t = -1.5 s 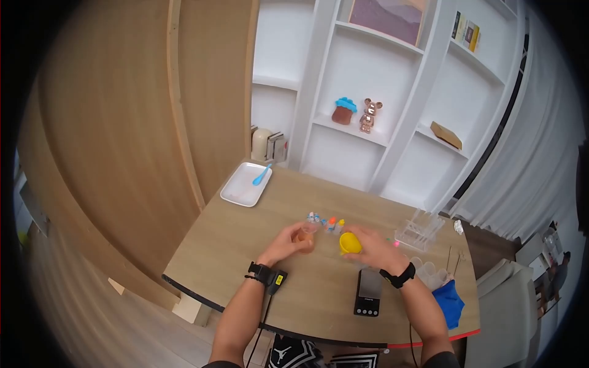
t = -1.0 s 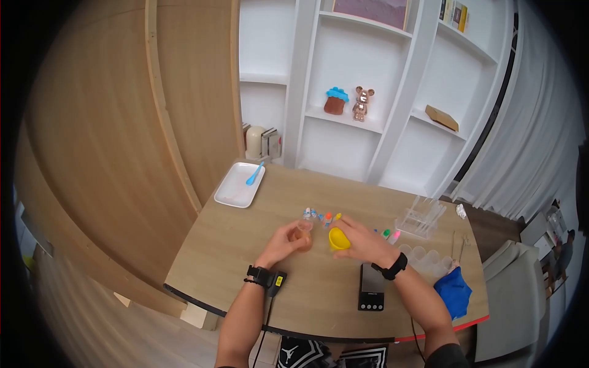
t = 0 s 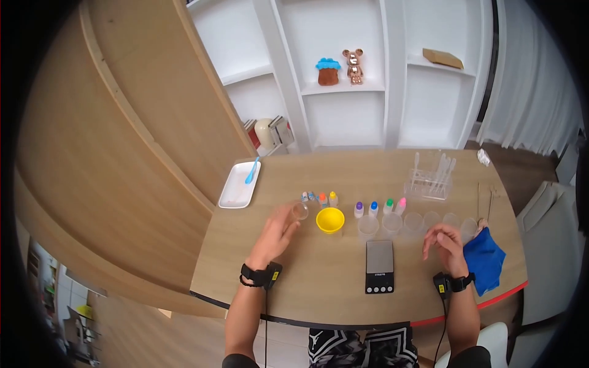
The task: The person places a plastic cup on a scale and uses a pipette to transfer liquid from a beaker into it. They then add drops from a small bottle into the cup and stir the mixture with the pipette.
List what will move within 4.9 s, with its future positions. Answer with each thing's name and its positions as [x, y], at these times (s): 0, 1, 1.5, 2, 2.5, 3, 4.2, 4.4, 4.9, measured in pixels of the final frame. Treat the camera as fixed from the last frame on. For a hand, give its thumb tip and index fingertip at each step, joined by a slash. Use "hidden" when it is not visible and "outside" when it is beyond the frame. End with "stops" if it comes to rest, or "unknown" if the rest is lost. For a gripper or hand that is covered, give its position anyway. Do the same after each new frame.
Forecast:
small clear flask: [297, 213] [304, 215] [307, 213] [308, 211] [310, 211] [310, 210] [300, 221] [301, 221] [308, 222]
left hand: [297, 223]/[297, 203] [307, 224]/[319, 202] [308, 220]/[323, 197] [307, 217]/[324, 197] [306, 214]/[326, 197] [308, 212]/[329, 196] [306, 226]/[305, 213] [308, 226]/[307, 213] [301, 230]/[302, 210]

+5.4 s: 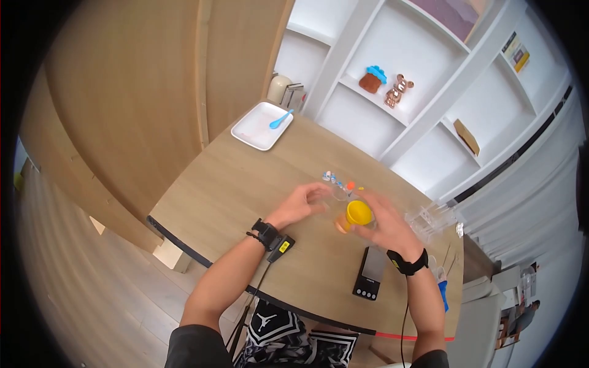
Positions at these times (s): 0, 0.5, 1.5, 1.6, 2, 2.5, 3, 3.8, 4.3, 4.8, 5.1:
yellow plastic funnel: [359, 213] [369, 204] [359, 183] [350, 185] [345, 186] stops
left hand: [324, 210]/[332, 191] [326, 210]/[333, 193] [326, 208]/[333, 192] [326, 208]/[331, 192] [324, 208]/[329, 191] [309, 176]/[300, 192] [374, 257]/[349, 267] [379, 265]/[364, 268] [378, 265]/[362, 265] stops
right hand: [358, 227]/[358, 196] [363, 219]/[364, 189] [356, 197]/[361, 167] [347, 198]/[350, 169] [354, 205]/[362, 169] [423, 278]/[417, 278] [416, 289]/[410, 293] [416, 284]/[411, 285] [413, 284]/[410, 286] [418, 288]/[415, 289] [470, 233]/[471, 232]

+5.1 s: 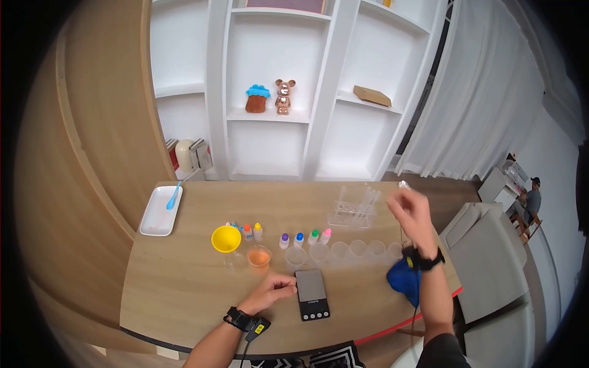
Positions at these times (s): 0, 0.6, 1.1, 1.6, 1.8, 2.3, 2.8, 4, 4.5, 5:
clear test tube: [365, 208] [363, 207] [365, 199] [354, 221] [346, 235] [312, 281] [305, 283] stops
clear plastic pipette: [371, 201] [367, 199] [371, 188] [375, 205] [370, 218] [334, 264] [321, 272] stops
left hand: [297, 290]/[283, 295] [296, 290]/[281, 295] [295, 288]/[281, 294] [289, 287]/[283, 293] [289, 288]/[284, 293] [298, 291]/[304, 282] [304, 294]/[317, 289] [304, 290]/[318, 281] stops
right hand: [387, 206]/[388, 203] [365, 189]/[362, 187] [382, 177]/[376, 173] [396, 197]/[388, 192] [388, 219]/[375, 215] [347, 259]/[335, 256] [325, 274]/[314, 268] [318, 278]/[312, 269] [316, 278]/[310, 269] [319, 274]/[311, 267]

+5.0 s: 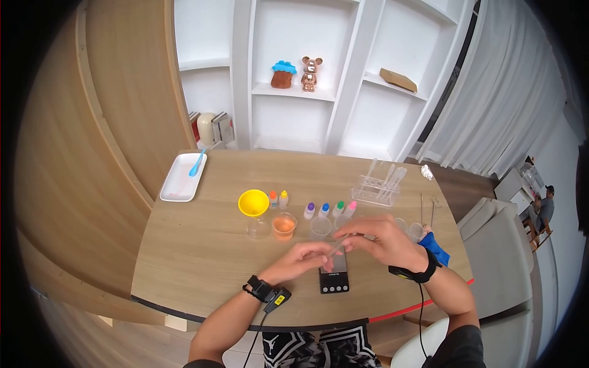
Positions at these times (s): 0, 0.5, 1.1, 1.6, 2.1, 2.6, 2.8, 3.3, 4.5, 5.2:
clear plastic cup: [283, 226] [283, 226] [283, 226] [283, 226] [283, 226] [283, 226] [283, 226] [283, 226] [284, 230] [339, 235]
clear test tube: [329, 252] [323, 256] [322, 254] [321, 254] [328, 251] [385, 237] [388, 243] [390, 246] [381, 243] [379, 255]
clear plastic pipette: [341, 242] [387, 216] [438, 204] stops
left hand: [327, 259]/[340, 252] [326, 257]/[338, 252] [325, 255]/[336, 252] [324, 256]/[335, 253] [327, 259]/[337, 255] [323, 259]/[332, 251] [302, 250]/[307, 247] [282, 256]/[276, 226] [290, 241]/[287, 219] [343, 252]/[340, 221]
right hand: [349, 242]/[341, 234] [435, 182]/[422, 193] [456, 199]/[450, 208] [449, 206]/[449, 206] [340, 252]/[338, 238] [393, 225]/[384, 231] [390, 229]/[380, 235] [396, 225]/[381, 240] [382, 235]/[374, 235] [371, 251]/[367, 245]

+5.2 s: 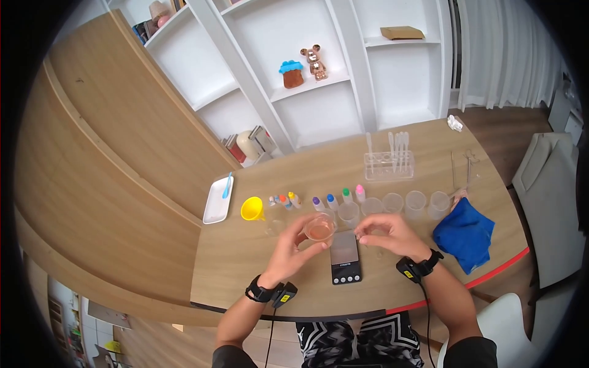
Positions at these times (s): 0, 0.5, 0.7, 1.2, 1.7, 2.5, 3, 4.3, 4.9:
clear plastic cup: [319, 229] [331, 228] [333, 228] [335, 229] stops
left hand: [326, 246]/[321, 215] [336, 246]/[334, 213] [337, 248]/[336, 213] stops

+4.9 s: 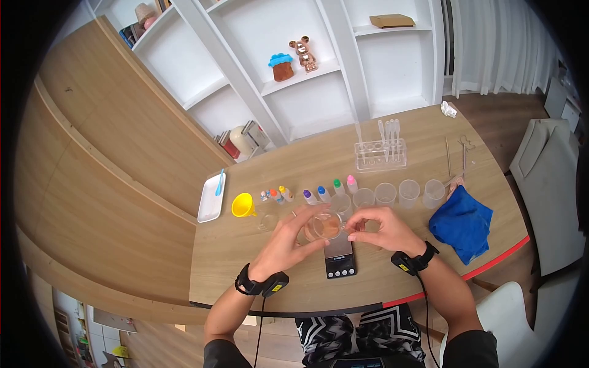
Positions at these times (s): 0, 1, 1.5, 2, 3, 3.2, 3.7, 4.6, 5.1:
clear plastic cup: [327, 224] [286, 217] stops
clear test tube: [365, 236] [367, 237] [365, 236] [361, 231] [296, 233] [286, 232] [284, 238] stops
left hand: [327, 243]/[328, 207] [293, 226]/[287, 208] [289, 233]/[280, 209] [296, 252]/[298, 238] [295, 238]/[302, 239] [286, 237]/[294, 241] [283, 237]/[294, 245] stops
right hand: [351, 239]/[348, 230] [355, 234]/[353, 227] [355, 233]/[354, 225] [361, 223]/[360, 216] [354, 229]/[351, 226] [354, 230]/[351, 229] [355, 231]/[354, 230] [464, 163]/[464, 166] [445, 151]/[448, 144]

